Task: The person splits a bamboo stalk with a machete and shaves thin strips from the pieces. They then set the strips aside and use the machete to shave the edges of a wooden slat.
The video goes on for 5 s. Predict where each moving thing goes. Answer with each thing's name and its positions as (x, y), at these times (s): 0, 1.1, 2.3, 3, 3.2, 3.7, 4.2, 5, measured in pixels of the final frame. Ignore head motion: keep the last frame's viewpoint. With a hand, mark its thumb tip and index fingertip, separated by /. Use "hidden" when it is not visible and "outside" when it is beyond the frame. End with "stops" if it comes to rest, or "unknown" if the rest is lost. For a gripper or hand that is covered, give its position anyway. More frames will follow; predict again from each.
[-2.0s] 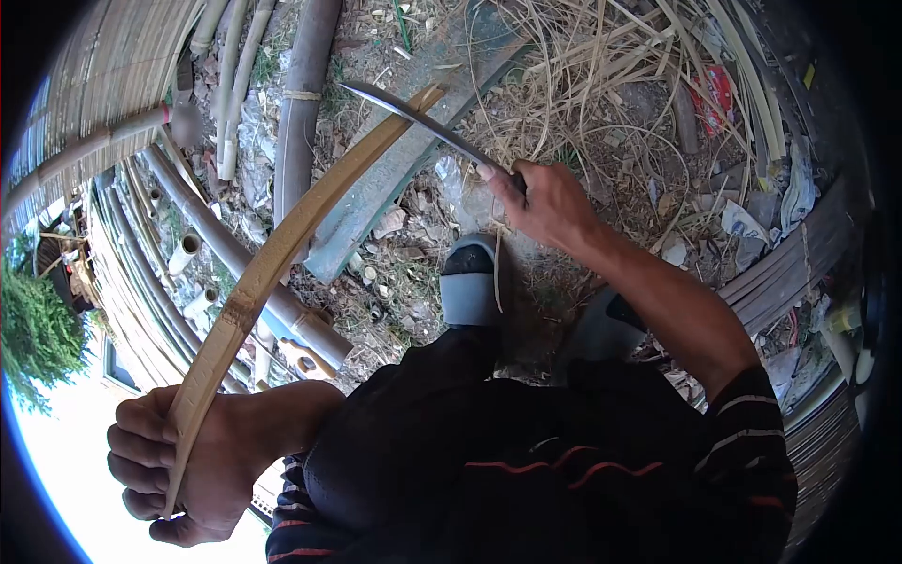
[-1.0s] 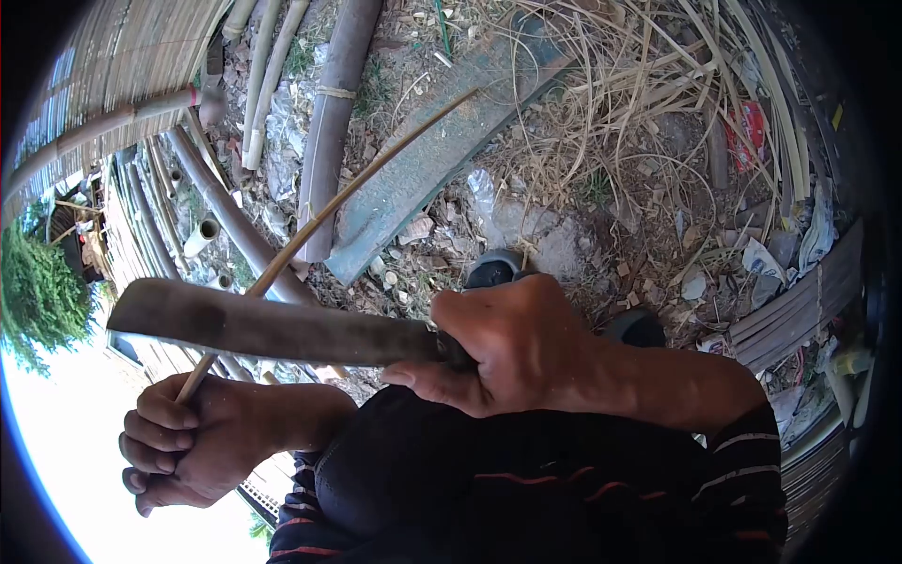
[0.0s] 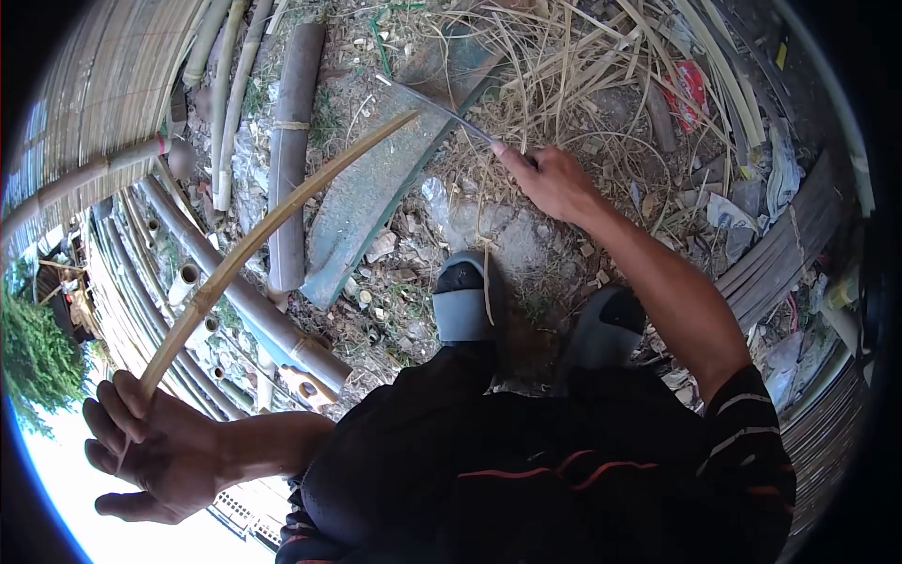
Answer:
machete with black handle: (462, 123) (460, 135) (414, 164) (393, 176) (438, 146) (459, 142) (504, 163) (504, 163)
flat bamboo slat: (251, 243) (311, 247) (295, 235) (281, 238) (290, 225) (288, 229) (639, 198) (777, 213)
left hand: (95, 489)/(88, 441) (191, 552)/outside (137, 476)/(145, 475) (132, 456)/(168, 462) (123, 451)/(158, 458) (121, 444)/(154, 448) unknown
right hand: (494, 153)/(538, 196) (498, 167)/(537, 205) (463, 205)/(506, 222) (431, 220)/(481, 237) (469, 191)/(506, 215) (490, 187)/(528, 206) unknown

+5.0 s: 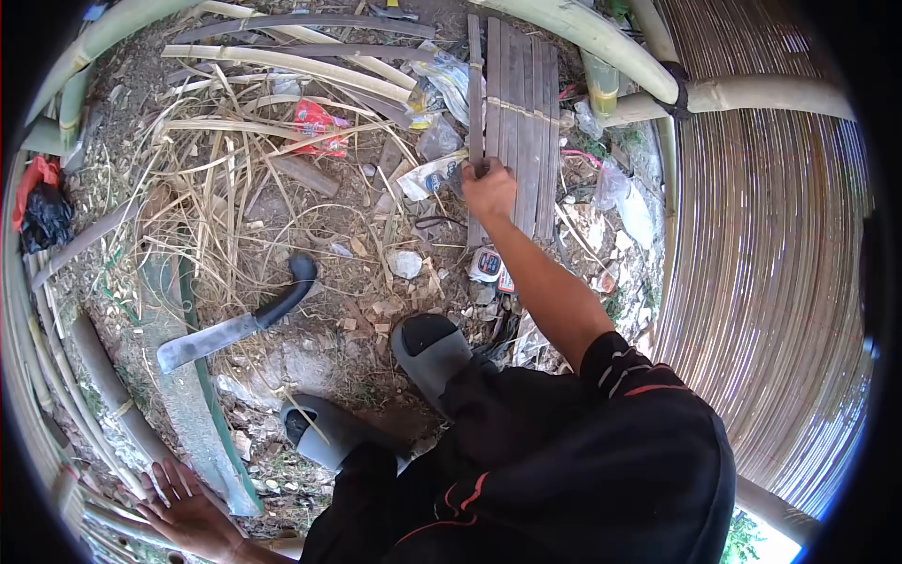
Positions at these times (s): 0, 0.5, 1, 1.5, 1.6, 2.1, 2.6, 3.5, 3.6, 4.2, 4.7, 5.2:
machete with black handle: (242, 326) (242, 326) (242, 326) (242, 326) (242, 326) (242, 326) (242, 326) (244, 340) (249, 338) (168, 421) (215, 508) (186, 446)
flat bamboo slat: (476, 120) (487, 137) (483, 130) (480, 124) (473, 127) stops
flat bamboo slat: (293, 62) (293, 62) (293, 62) (293, 62) (293, 62) (248, 61) (111, 344) (154, 535) (154, 529) (180, 535) (174, 503) (178, 516)
left hand: (142, 512)/(142, 477) (144, 502)/(144, 469) (151, 506)/(145, 476) (153, 505)/(152, 474) (154, 506)/(152, 475) (157, 501)/(153, 475) (258, 481)/(179, 471) unknown
right hand: (468, 165)/(483, 166) (471, 170)/(493, 168) (468, 166)/(485, 165) (466, 166)/(482, 166) (458, 160)/(475, 156) (359, 83)/(359, 63) (251, 369)/(250, 360) (305, 350)/(294, 329) (314, 363)/(301, 341) (224, 441)/(216, 419) (240, 438)/(232, 421) (237, 425)/(230, 407)

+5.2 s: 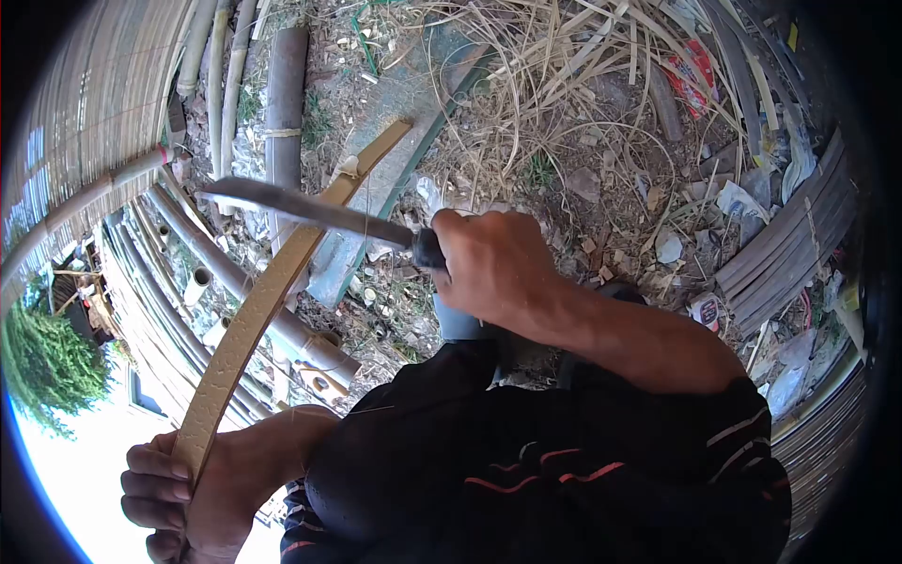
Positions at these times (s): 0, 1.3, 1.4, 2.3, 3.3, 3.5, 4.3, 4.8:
machete with black handle: (345, 220) (429, 161) (433, 166) (212, 457) (294, 318) (355, 198) (448, 132) (270, 329)
flat bamboo slat: (271, 286) (253, 284) (251, 289) (219, 319) (239, 304) (233, 302) (213, 275) (271, 293)
left hand: (148, 563)/(172, 529) outside/(174, 540) outside/(175, 536) (157, 552)/(140, 533) (152, 552)/(147, 532) (145, 543)/(146, 528) (99, 498)/(88, 476) (168, 558)/(154, 556)
right hand: (443, 254)/(453, 232) (510, 219)/(516, 203) (513, 224)/(518, 208) (320, 540)/(382, 473) (383, 315)/(446, 301) (407, 247)/(461, 272) (490, 181)/(529, 205) (355, 420)/(425, 389)

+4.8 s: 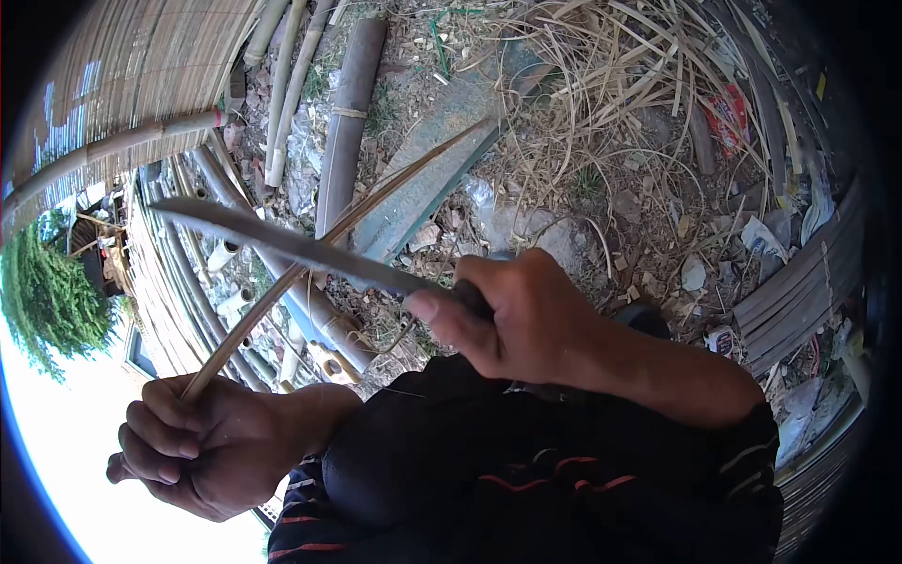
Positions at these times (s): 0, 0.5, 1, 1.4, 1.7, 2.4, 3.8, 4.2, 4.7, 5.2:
machete with black handle: (331, 259) (393, 211) (472, 177) (374, 249) (433, 192) (534, 150) (484, 139) (311, 266) (416, 161) (500, 128)
flat bamboo slat: (324, 243) (318, 238) (323, 226) (329, 209) (321, 216) (341, 212) (263, 203) (314, 222) (333, 225) (343, 216)
left hand: (139, 475)/(123, 466) (134, 442)/(130, 444) (131, 423)/(125, 428) (125, 403)/(135, 405) (125, 389)/(135, 392) (205, 339)/(210, 329) (66, 420)/(48, 318) (115, 470)/(156, 475) (126, 463)/(191, 468) (130, 468)/(173, 462)
right hand: (412, 347)/(481, 333) (463, 270)/(515, 268) (523, 220)/(555, 241) (457, 261)/(498, 260) (486, 236)/(523, 248) (557, 185)/(587, 219) (535, 236)/(573, 240) (414, 333)/(488, 306) (471, 221)/(523, 232) (531, 169)/(565, 198)

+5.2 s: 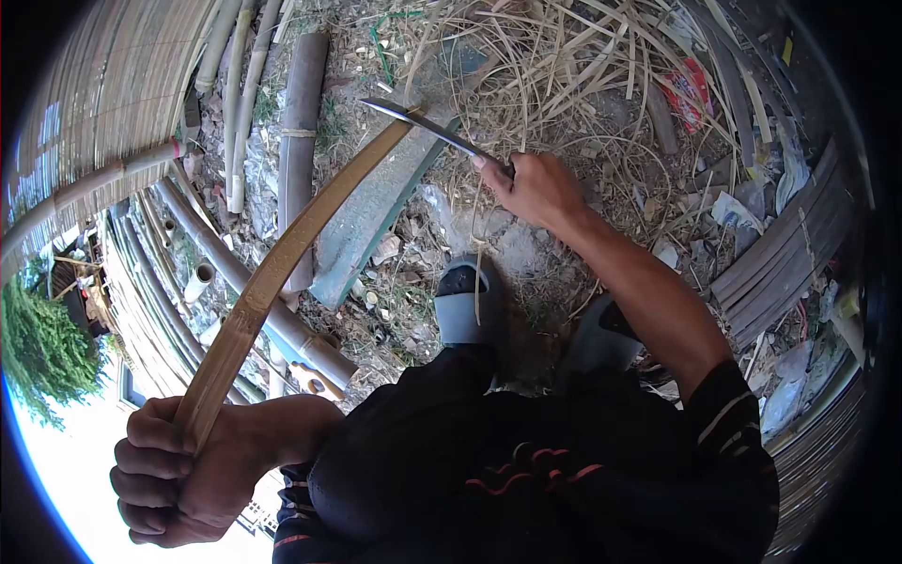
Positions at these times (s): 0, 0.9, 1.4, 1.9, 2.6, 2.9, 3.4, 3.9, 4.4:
machete with black handle: (444, 134) (325, 333) (445, 143) (445, 138) (324, 207) (371, 170) (458, 125) (320, 317) (394, 198)
flat bamboo slat: (282, 261) (299, 258) (284, 255) (223, 255) (268, 250) (274, 239) (273, 230) (302, 247) (298, 233)
left hand: (135, 521)/(169, 512) (174, 525)/(194, 547) (140, 499)/(151, 515) (101, 494)/(106, 460) (113, 492)/(148, 486) (113, 482)/(151, 478) (103, 475)/(142, 472) (161, 519)/(200, 503) (134, 493)/(178, 483)
right hand: (479, 173)/(519, 197) (410, 310)/(476, 295) (491, 165)/(535, 200) (481, 175)/(526, 220) (388, 254)/(451, 259) (419, 223)/(477, 228) (486, 164)/(529, 195) (403, 322)/(467, 298) (464, 220)/(508, 225)

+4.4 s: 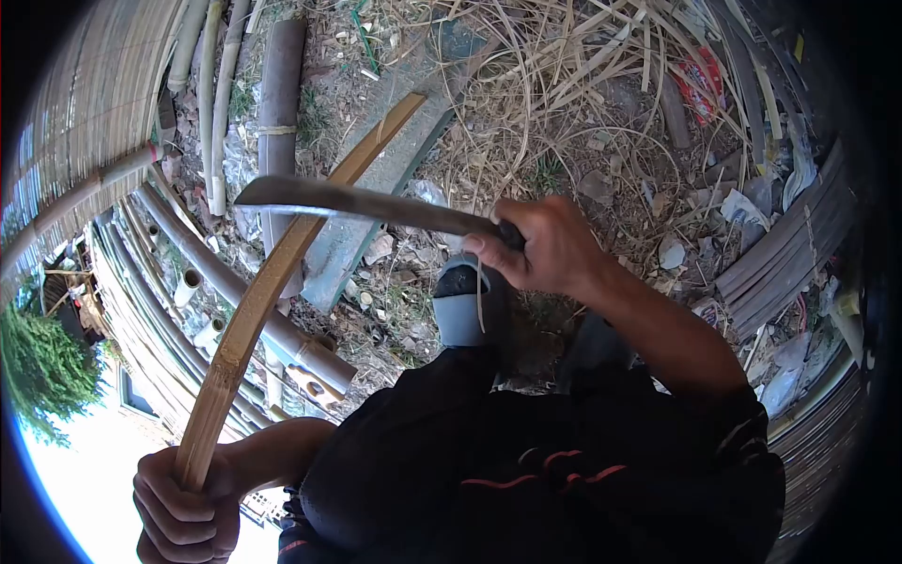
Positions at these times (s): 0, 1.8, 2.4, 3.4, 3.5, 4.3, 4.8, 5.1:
machete with black handle: (388, 209) (504, 168) (504, 168) (504, 168) (504, 168) (504, 168) (469, 154) (493, 153)
flat bamboo slat: (282, 261) (471, 401) (784, 222) (802, 203) stops
gray-backed bamboo slat: hidden (732, 15) (732, 15) (732, 15) outside (656, 237) (182, 346) (180, 335)
left hand: outside/(200, 545) (98, 436)/(121, 427) (338, 154)/(416, 102) (339, 215)/(380, 171) (351, 222)/(381, 176) (614, 500)/(735, 479) unknown
right hand: (469, 234)/(516, 233) (566, 366)/(571, 276) (764, 288)/(776, 282) (788, 159)/(809, 164) (778, 105)/(794, 93) (617, 430)/(625, 389) (538, 215)/(522, 169) (528, 215)/(562, 229)

